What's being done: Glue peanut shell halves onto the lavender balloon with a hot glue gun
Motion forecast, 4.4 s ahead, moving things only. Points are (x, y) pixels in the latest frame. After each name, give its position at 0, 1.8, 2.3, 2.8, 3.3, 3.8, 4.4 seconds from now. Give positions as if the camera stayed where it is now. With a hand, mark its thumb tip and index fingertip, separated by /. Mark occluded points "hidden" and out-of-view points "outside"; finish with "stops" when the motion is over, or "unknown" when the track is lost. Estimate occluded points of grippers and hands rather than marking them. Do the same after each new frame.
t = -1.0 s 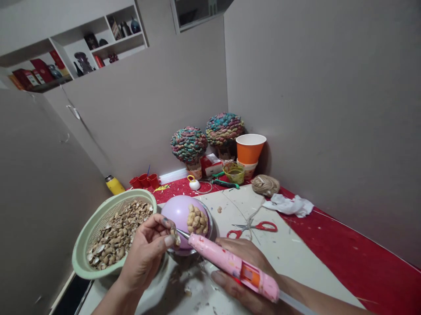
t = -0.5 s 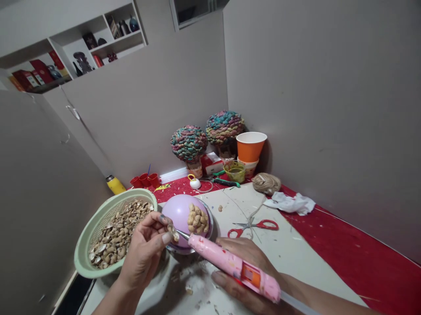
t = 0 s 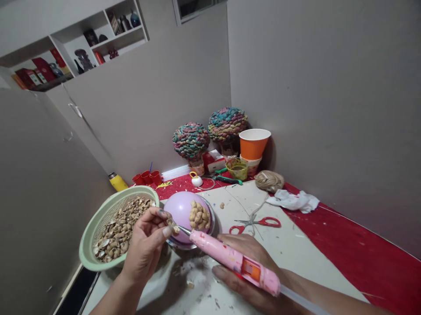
pink hot glue gun: (236, 261) hidden (231, 260) (227, 235) (250, 217) (224, 226) (224, 226)
peanut shell half: (174, 227) (174, 225) (172, 223) (153, 221) (135, 223) (143, 226) (145, 217)
left hand: (171, 227)/(165, 217) (175, 227)/(165, 218) (172, 225)/(162, 216) (149, 225)/(135, 213) (121, 231)/(106, 218) (127, 236)/(114, 219) (141, 213)/(129, 203)

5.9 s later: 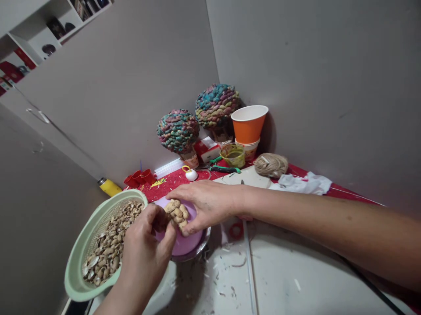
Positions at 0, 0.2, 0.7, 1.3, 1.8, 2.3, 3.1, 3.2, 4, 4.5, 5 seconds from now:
left hand: (168, 222)/(166, 232) (167, 224)/(168, 230) (167, 225)/(168, 228) (169, 223)/(171, 229) (160, 209)/(165, 198) (168, 217)/(173, 203) (170, 219)/(174, 204) stops
right hand: (185, 235)/(166, 200) (185, 235)/(167, 201) (183, 235)/(167, 201) (186, 229)/(168, 201) (194, 235)/(168, 196) (180, 232)/(175, 233) (182, 228)/(175, 229) (184, 232)/(172, 231) (181, 233)/(177, 233) (178, 229)/(175, 236) (183, 226)/(175, 227)

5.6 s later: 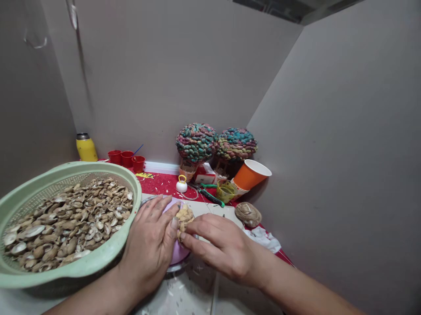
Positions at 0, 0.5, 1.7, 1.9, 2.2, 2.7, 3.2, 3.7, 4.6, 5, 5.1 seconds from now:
left hand: (174, 220)/(180, 205) (173, 223)/(179, 205) (178, 218)/(169, 195) (171, 219)/(164, 194) (166, 230)/(162, 199) (171, 234)/(168, 201) (169, 235)/(170, 203) (169, 234)/(170, 205) (167, 232)/(167, 204) (168, 238)/(165, 204) (164, 241)/(164, 205)
right hand: (191, 243)/(180, 242) (204, 242)/(195, 230) (183, 213)/(172, 193) (182, 219)/(174, 194) (182, 219)/(173, 194) (182, 219)/(174, 196) (183, 222)/(175, 196) (180, 225)/(174, 197) (178, 218)/(172, 196) (193, 204)/(177, 192) (192, 206)/(177, 192)

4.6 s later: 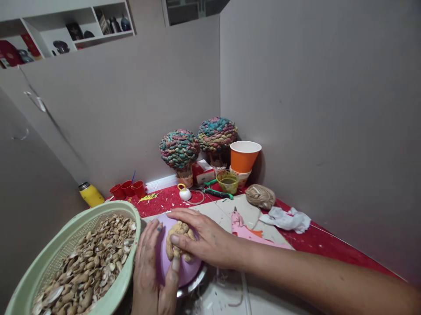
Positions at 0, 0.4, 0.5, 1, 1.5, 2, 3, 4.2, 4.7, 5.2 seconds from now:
pink hot glue gun: (242, 230) (242, 230) (242, 230) (242, 230) (242, 230) (240, 230) (237, 231) (265, 201) (256, 205) (275, 210)
lavender balloon with glued shells: (176, 250) (175, 248) (175, 249) (170, 245) (169, 245) (168, 246) (168, 249) (167, 248) (170, 245) (170, 245)
left hand: (169, 256)/(158, 228) (170, 262)/(157, 229) (164, 268)/(156, 230) (156, 291)/(133, 247) (173, 274)/(144, 243) (171, 272)/(144, 246) (170, 276)/(149, 251) (172, 282)/(152, 255) unknown
right hand: (172, 238)/(166, 216) (179, 220)/(170, 210) (179, 222)/(171, 210) (178, 217)/(170, 209) (188, 215)/(177, 209) (235, 243)/(219, 229) (248, 246)/(240, 230) (256, 213)/(248, 210) (239, 214)/(230, 213) (261, 223)/(259, 234)

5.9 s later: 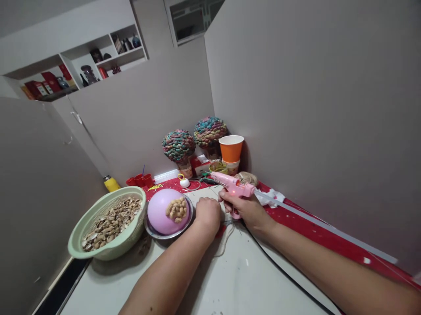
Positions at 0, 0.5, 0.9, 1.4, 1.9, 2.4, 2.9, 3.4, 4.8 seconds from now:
pink hot glue gun: (234, 186) (235, 186) (232, 188) (232, 189) (230, 190) (230, 191) (230, 189) (218, 203) hidden
left hand: (221, 211)/(216, 203) (204, 244)/(211, 238) (183, 254)/(197, 244) (176, 236)/(160, 205) (176, 218)/(161, 183) (172, 207)/(153, 177) (170, 201)/(152, 182) (167, 206)/(153, 184) (211, 302)/(215, 285)
right hand: (217, 192)/(221, 200) (219, 190)/(221, 200) (217, 194)/(219, 203) (217, 194)/(218, 203) (216, 195)/(217, 204) (217, 196)/(217, 204) (217, 195)/(218, 204) (204, 210)/(201, 216) unknown

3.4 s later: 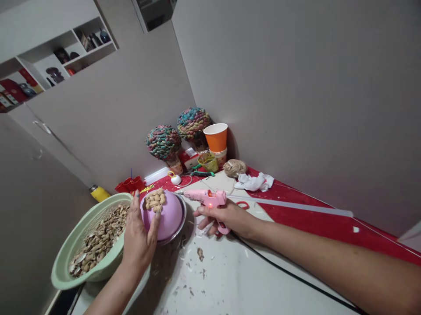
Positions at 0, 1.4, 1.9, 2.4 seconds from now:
pink hot glue gun: (209, 199) hidden (235, 165) (252, 153)
left hand: (157, 213)/(137, 191) (216, 309)/(218, 289) outside outside

